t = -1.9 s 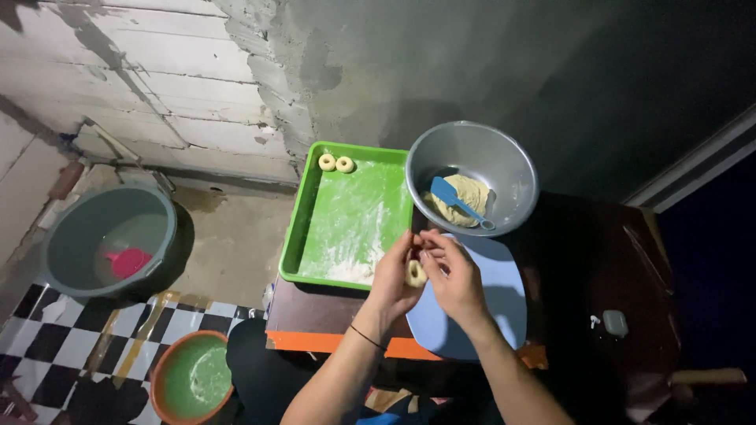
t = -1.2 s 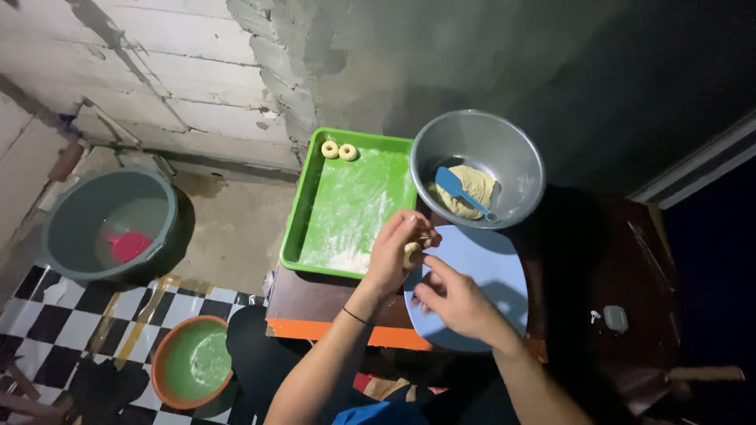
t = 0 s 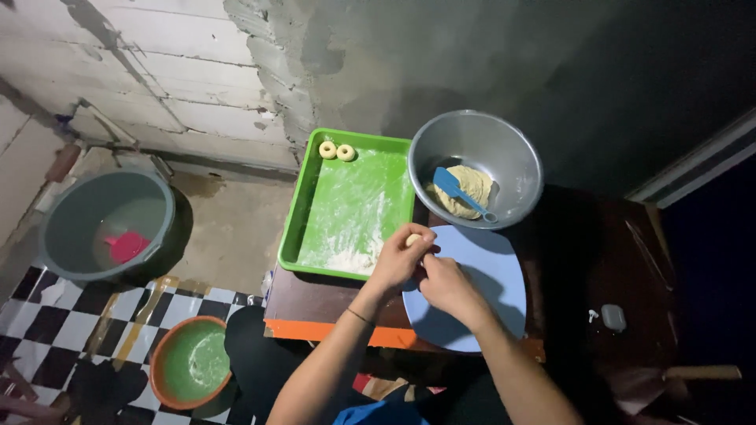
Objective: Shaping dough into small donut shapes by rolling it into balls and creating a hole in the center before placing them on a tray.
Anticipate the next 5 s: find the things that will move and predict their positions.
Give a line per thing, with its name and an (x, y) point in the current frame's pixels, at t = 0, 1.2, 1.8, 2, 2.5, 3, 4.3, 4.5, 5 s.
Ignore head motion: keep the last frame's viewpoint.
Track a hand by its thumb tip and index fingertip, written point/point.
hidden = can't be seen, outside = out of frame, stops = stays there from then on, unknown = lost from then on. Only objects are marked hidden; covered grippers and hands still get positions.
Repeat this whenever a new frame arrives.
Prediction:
small dough ring: (413, 241) (443, 246) (437, 241) (436, 242) (437, 242) (434, 237) (413, 247) (415, 246) (420, 245)
left hand: (433, 234)/(434, 232) (437, 235)/(439, 230) (432, 229)/(436, 222) (426, 238)/(434, 226) (433, 250)/(432, 222) (425, 244)/(426, 218) (408, 222)/(429, 222) (411, 224)/(425, 228) (422, 225)/(432, 235)
right hand: (426, 275)/(427, 279) (437, 262)/(433, 254) (447, 245)/(443, 225) (448, 238)/(438, 223) (449, 236)/(440, 214) (443, 238)/(443, 217) (423, 267)/(417, 242) (416, 274)/(409, 248) (410, 284)/(401, 254)

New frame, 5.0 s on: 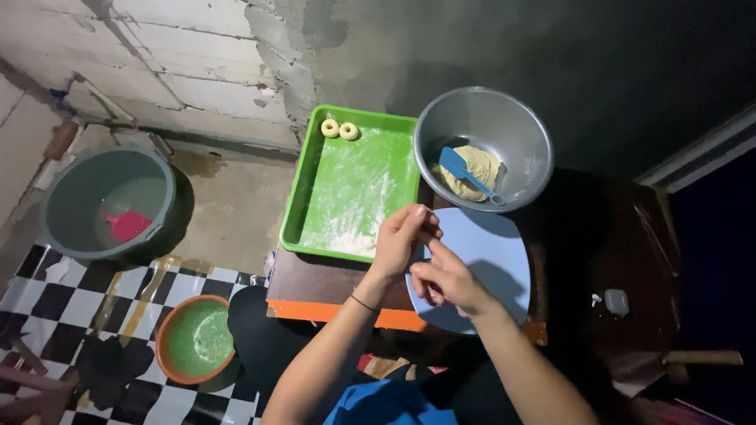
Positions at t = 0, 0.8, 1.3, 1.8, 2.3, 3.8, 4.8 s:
left hand: (424, 207)/(435, 219) (432, 225)/(430, 208) (430, 221)/(433, 205) (430, 220)/(426, 200) (405, 202)/(432, 200) (413, 196)/(432, 185) (416, 210)/(430, 218)
right hand: (412, 267)/(403, 237) (438, 227)/(435, 211) (439, 222)/(435, 203) (433, 224)/(429, 208) (427, 231)/(423, 224) (431, 219)/(435, 197) (441, 216)/(436, 204)

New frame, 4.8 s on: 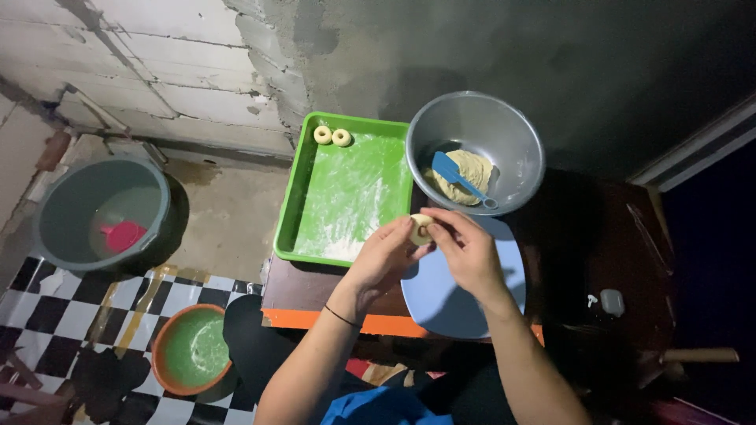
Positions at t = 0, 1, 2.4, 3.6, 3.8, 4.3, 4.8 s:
small dough ring: (421, 229) (421, 228) (444, 246) (436, 260) (434, 254) (428, 253) (415, 259)
left hand: (409, 215)/(424, 223) (417, 213)/(435, 208) (425, 266)/(426, 258) (433, 256)/(434, 235) (434, 252)/(436, 239) (425, 248)/(429, 234) (403, 226)/(431, 221)
right hand: (434, 221)/(429, 209) (421, 270)/(419, 244) (451, 250)/(444, 249) (445, 263)/(437, 261) (433, 267)/(439, 257) (434, 249)/(431, 240) (426, 246)/(428, 235)

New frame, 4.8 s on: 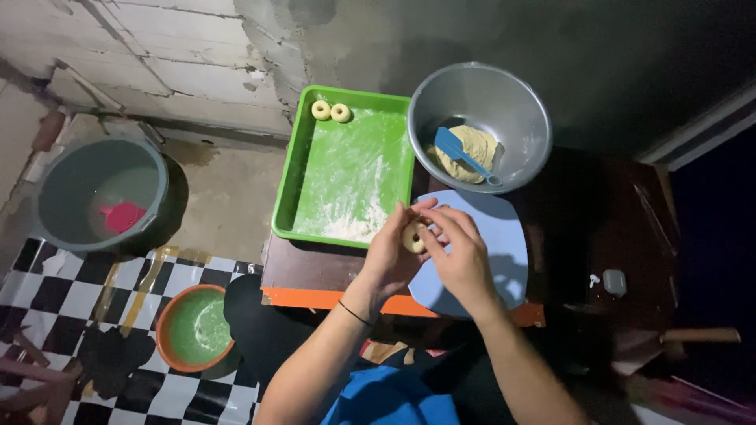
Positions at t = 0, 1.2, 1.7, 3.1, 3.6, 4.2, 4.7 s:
small dough ring: (415, 237) (396, 222) (419, 212) (443, 221) (436, 231) (505, 202) (462, 203)
left hand: (402, 204)/(432, 199) (392, 192)/(411, 192) (414, 196)/(429, 187) (414, 261)/(403, 264) stops
right hand: (426, 223)/(428, 212) (415, 243)/(406, 225) (423, 250)/(417, 213) (435, 245)/(442, 226) (457, 231)/(455, 222) (486, 214)/(488, 214) (467, 215)/(466, 218)

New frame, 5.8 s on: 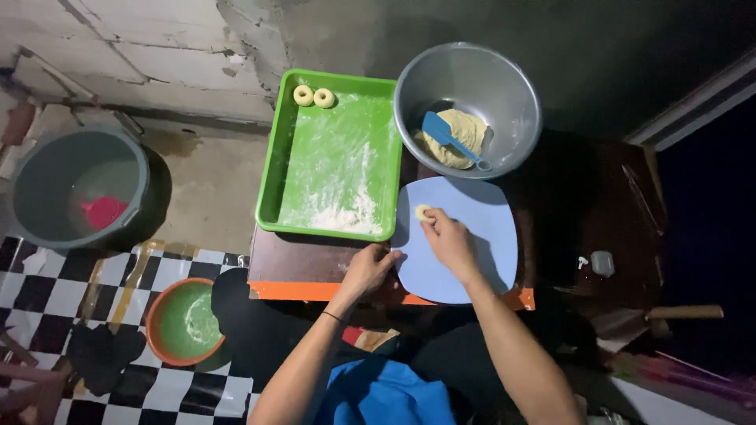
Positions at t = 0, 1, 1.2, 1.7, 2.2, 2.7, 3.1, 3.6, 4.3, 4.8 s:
small dough ring: (424, 213) (442, 205) (502, 198) (461, 195) (431, 210) (441, 213) (432, 214) (441, 216) (439, 200) (432, 217)
right hand: (426, 226)/(428, 218) (454, 210)/(454, 210) (482, 210)/(480, 215) (466, 197)/(466, 223) (421, 235)/(432, 217) (462, 206)/(452, 225) (423, 230)/(433, 216) (457, 213)/(445, 222) (438, 213)/(437, 210) (422, 243)/(432, 222)

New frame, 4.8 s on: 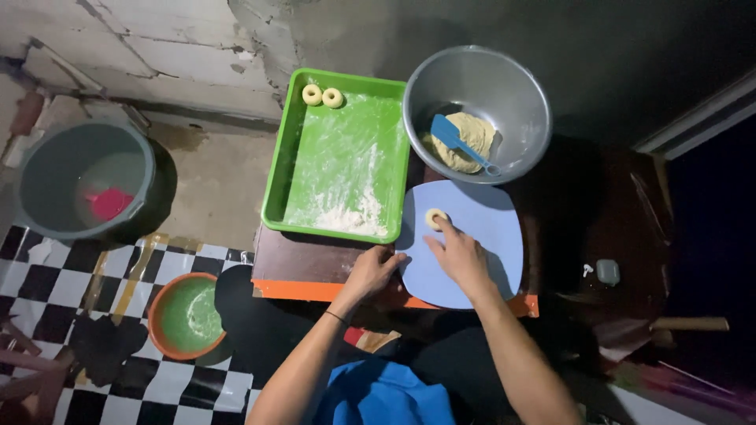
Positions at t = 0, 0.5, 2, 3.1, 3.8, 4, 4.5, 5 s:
small dough ring: (436, 218) (448, 212) (448, 228) (421, 212) hidden hidden hidden (427, 215)
left hand: (409, 257)/(397, 261) (408, 256)/(395, 258) (407, 253)/(402, 251) (409, 200)/(433, 194) (422, 195)/(440, 196) (422, 200)/(436, 200) (425, 211)/(434, 198) (422, 208)/(430, 194)
right hand: (425, 245)/(435, 224) (461, 211)/(455, 216) (462, 224)/(450, 230) (413, 255)/(408, 218) (425, 238)/(426, 242) (419, 246)/(415, 245) (429, 244)/(422, 235) (432, 216)/(431, 209)

